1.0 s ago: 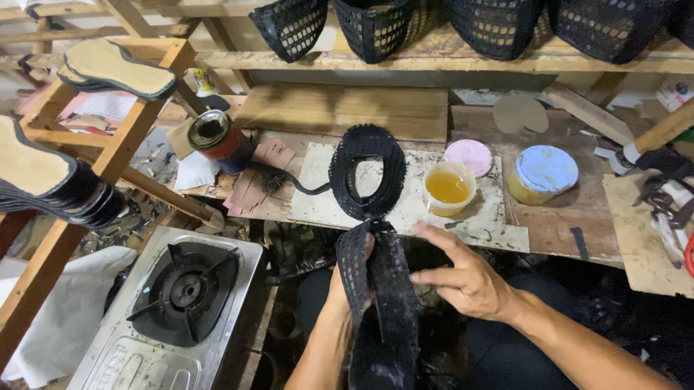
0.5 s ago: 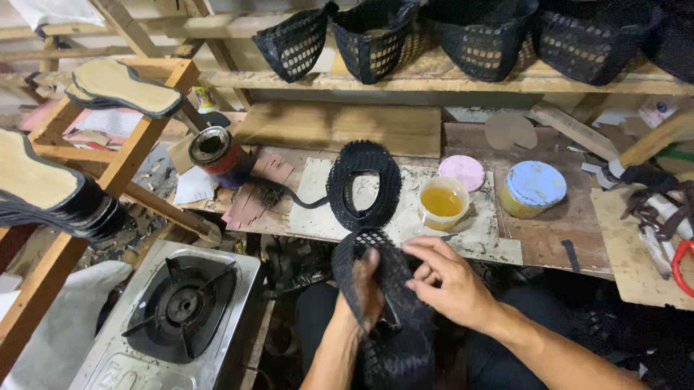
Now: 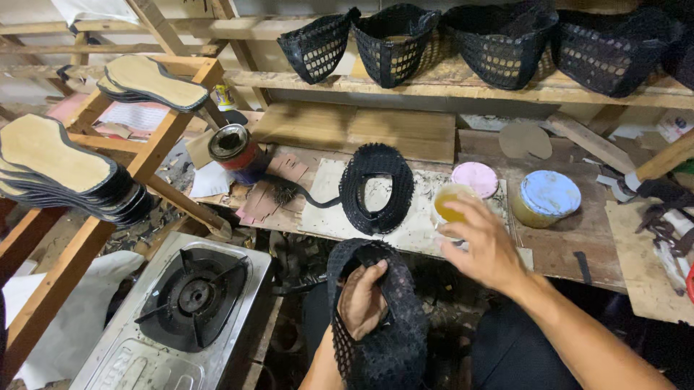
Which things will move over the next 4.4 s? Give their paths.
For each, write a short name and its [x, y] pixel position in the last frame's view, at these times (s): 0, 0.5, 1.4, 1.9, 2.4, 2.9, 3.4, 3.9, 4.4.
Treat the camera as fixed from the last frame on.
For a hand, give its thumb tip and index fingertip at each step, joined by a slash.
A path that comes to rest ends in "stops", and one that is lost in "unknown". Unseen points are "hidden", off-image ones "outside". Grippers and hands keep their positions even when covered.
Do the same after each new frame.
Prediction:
black mesh shoe upper: [385, 320] [399, 320] [380, 319] [377, 316] [373, 313] [371, 314] [370, 305] [369, 314] [366, 313]
left hand: [381, 262]/[387, 263] [402, 268]/[410, 265] [384, 263]/[393, 261] [389, 279]/[398, 277] [388, 277]/[398, 276] [394, 275]/[408, 272] [385, 262]/[399, 257] [391, 287]/[395, 308] [388, 286]/[400, 299]
right hand: [440, 247]/[443, 233] [438, 283]/[416, 260] [437, 265]/[417, 247] [435, 237]/[442, 211] [444, 278]/[436, 262] [444, 300]/[419, 290] [439, 294]/[424, 290] [436, 237]/[440, 212] [449, 294]/[436, 275]

